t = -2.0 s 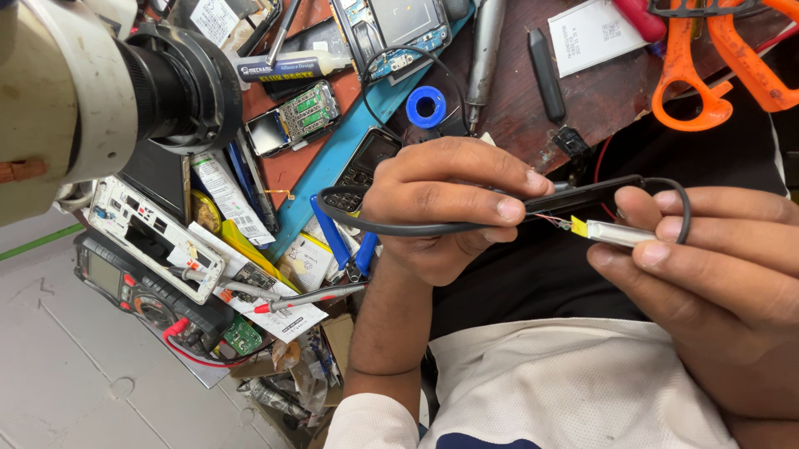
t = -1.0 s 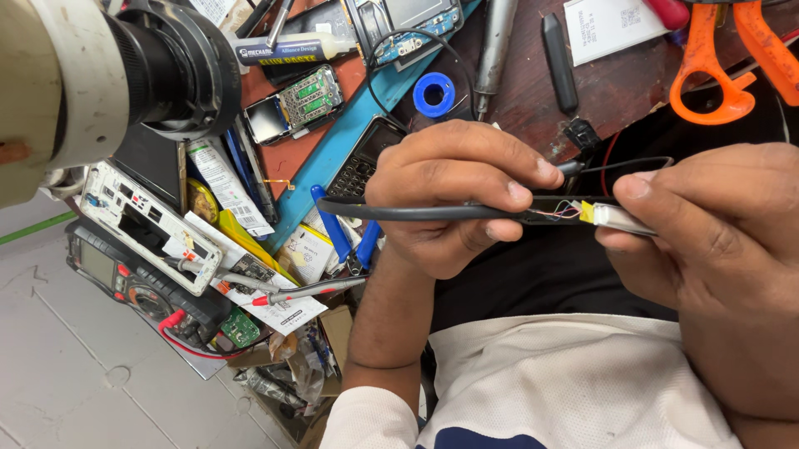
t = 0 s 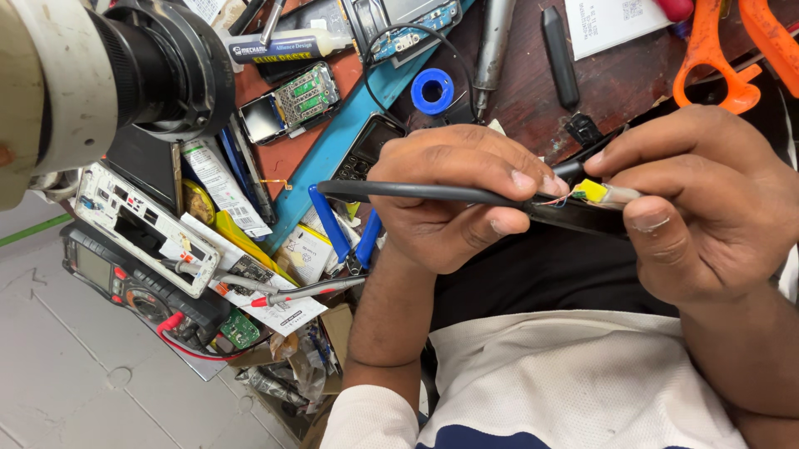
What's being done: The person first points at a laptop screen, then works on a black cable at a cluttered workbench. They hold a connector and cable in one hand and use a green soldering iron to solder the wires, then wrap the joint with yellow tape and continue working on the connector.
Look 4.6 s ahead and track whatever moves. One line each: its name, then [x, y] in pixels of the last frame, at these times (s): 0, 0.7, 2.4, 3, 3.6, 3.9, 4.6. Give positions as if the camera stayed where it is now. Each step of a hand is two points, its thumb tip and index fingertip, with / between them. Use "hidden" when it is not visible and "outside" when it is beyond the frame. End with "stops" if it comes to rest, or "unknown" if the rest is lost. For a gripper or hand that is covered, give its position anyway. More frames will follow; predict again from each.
black neckband earphone cable: [468, 195] [461, 151] [400, 160] [454, 199] [483, 196] [501, 201] [527, 196]
small silver battery with yellow tape: [612, 195] [611, 172] hidden [538, 189] [584, 191] [596, 200] [596, 204]
left hand: [521, 222]/[523, 182] [499, 176]/[516, 159] [435, 182]/[449, 142] [507, 251]/[519, 225] [535, 292]/[508, 299] [552, 282]/[539, 278] [573, 277]/[560, 272]
right hand: [632, 213]/[617, 190] [589, 183]/[621, 149] unknown

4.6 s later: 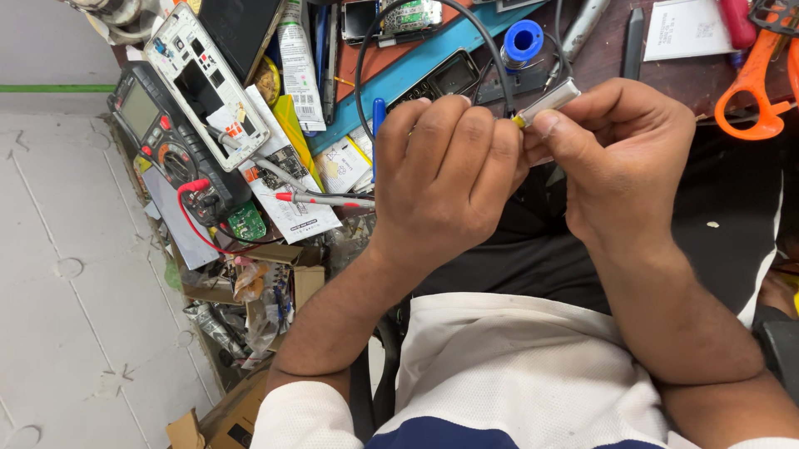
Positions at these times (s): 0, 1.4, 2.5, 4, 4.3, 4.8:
black neckband earphone cable: [498, 62] [505, 66] [524, 67] [545, 76] [556, 86] [550, 86]
small silver battery with yellow tape: [549, 102] [560, 104] [587, 112] [592, 133] [597, 142] [602, 139]
left hand: [512, 132]/[504, 117] [524, 136]/[514, 129] [539, 133]/[527, 138] [576, 145]/[559, 148] [571, 149]/[557, 158] [570, 148]/[552, 158]
right hand: [549, 115]/[557, 125] [565, 113]/[560, 115] [578, 127]/[587, 60] [595, 139]/[610, 137] [562, 157]/[603, 150] [553, 161]/[589, 155]

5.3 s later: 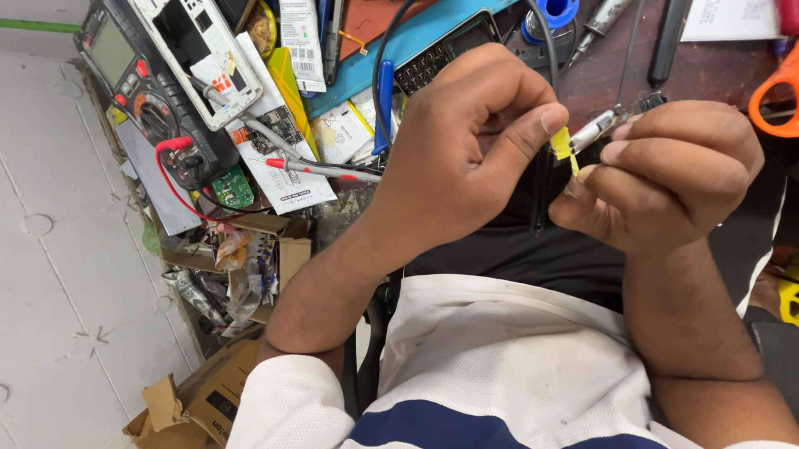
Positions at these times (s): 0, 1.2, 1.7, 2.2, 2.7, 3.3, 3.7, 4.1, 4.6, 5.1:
black neckband earphone cable: [552, 60] [592, 82] [594, 63] [612, 67] [613, 57] [610, 64] [600, 72] [596, 67] [597, 69] [603, 80]
small silver battery with yellow tape: [592, 131] [649, 108] [670, 88] [677, 103] [688, 98] [661, 113] [627, 110] [609, 110] [614, 117] [621, 136]
left hand: [559, 111]/[541, 123] [583, 107]/[585, 109] [626, 108]/[622, 102] [632, 121]/[626, 122] [632, 119]/[630, 111] [660, 139]/[643, 103] [616, 125]/[612, 123] [602, 116]/[603, 127] [609, 121]/[617, 124] [617, 136]/[627, 143]
right hand: [540, 185]/[594, 169] [660, 106]/[646, 109] [691, 96]/[669, 98] [710, 110]/[665, 118] [663, 151]/[664, 101] [624, 152]/[679, 70] [614, 158]/[670, 63] [622, 155]/[682, 60] [643, 149]/[685, 68] [636, 141]/[675, 82]

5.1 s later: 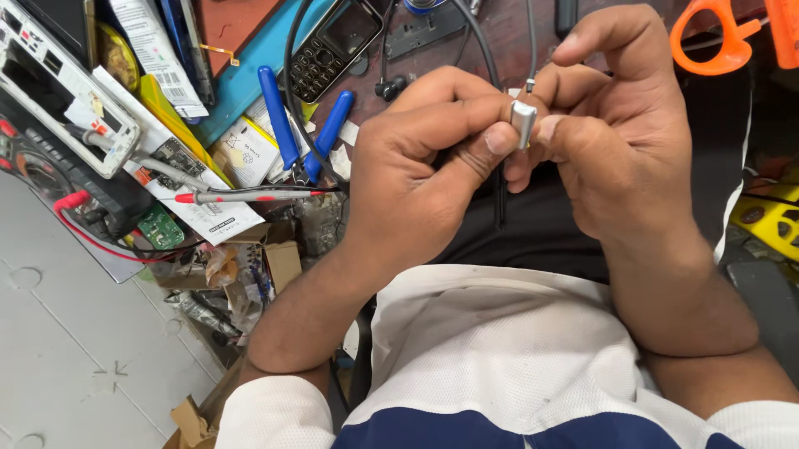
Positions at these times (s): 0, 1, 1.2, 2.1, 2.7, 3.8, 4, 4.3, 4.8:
black neckband earphone cable: [489, 62] [477, 49] [497, 55] [498, 64] [505, 68] [491, 51] [484, 44] [487, 50] [503, 72]
small silver battery with yellow tape: [522, 123] [509, 108] [565, 109] [579, 85] [575, 88] [552, 115] [549, 117] [553, 115] [565, 99]
left hand: [508, 131]/[523, 135] [493, 129]/[508, 126] [531, 146]/[525, 126] [544, 164]/[512, 124] [525, 160]/[514, 118] [520, 134]/[505, 125] [516, 140]/[502, 139] [514, 128]/[507, 124] [521, 150]/[503, 135]
right hand: [547, 121]/[576, 48] [625, 72]/[592, 32] [557, 148]/[573, 123] [630, 78]/[584, 79] [616, 76]/[581, 62] [571, 96]/[555, 92] [576, 96]/[554, 97] [591, 88]/[557, 93] [607, 74]/[576, 80]

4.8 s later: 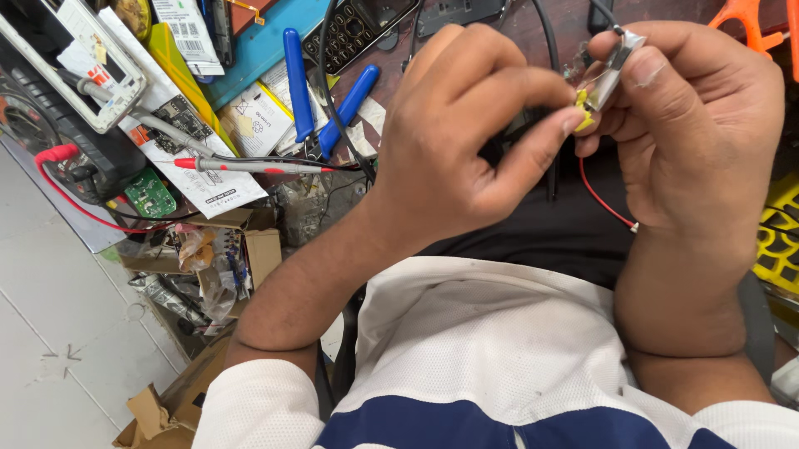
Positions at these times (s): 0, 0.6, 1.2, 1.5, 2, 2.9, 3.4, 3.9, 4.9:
black neckband earphone cable: [551, 45] [540, 33] [546, 47] [539, 50] [535, 54] [545, 54] [544, 52] [543, 38] [524, 35]
small silver battery with yellow tape: [609, 75] [587, 96] [598, 79] [596, 78] [605, 94] [610, 70] [606, 66] [600, 55] [580, 66]
left hand: [568, 119]/[555, 101] [561, 95]/[555, 91] [563, 130]/[562, 90] [556, 121]/[545, 100] [535, 136]/[545, 123] [550, 116]/[540, 105] [538, 98]/[524, 89] [563, 95]/[548, 49] [543, 88]/[538, 77]
right hand: [646, 57]/[612, 63] [619, 78]/[589, 78] [641, 68]/[602, 68] [626, 75]/[601, 60] [581, 107]/[629, 81] [591, 84]/[630, 54] [583, 81]/[618, 48] [578, 76]/[610, 43] [575, 93]/[571, 56]

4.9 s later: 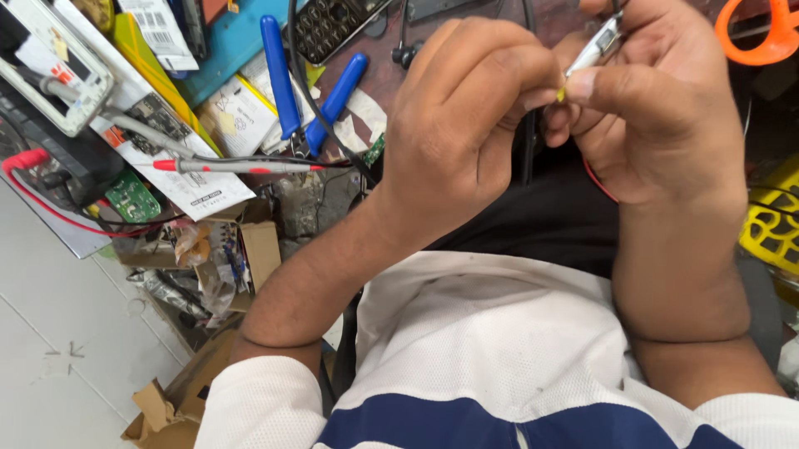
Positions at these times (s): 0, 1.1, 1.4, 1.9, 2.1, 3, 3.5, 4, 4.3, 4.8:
black neckband earphone cable: [529, 19] outside outside outside outside [564, 14] [563, 21] [534, 105] [533, 28] [561, 35]
small silver battery with yellow tape: [592, 52] [617, 21] [616, 31] [619, 38] [632, 20] [646, 9] [640, 13] [590, 24] [575, 35] [604, 59]
left hand: [551, 80]/[546, 68] [549, 61]/[553, 20] [525, 44]/[527, 15] [551, 53]/[561, 12] [572, 69]/[569, 28] [585, 75]/[573, 49] [574, 74]/[569, 59] [537, 61]/[524, 54] [528, 62]/[522, 50] [557, 89]/[549, 65]
right hand: [584, 81]/[580, 40] [581, 48]/outside [593, 57]/outside [595, 59]/[632, 10] [645, 47]/[633, 12] [673, 47]/[645, 14] [591, 59]/[628, 36] [571, 75]/outside [567, 66]/outside [583, 82]/outside

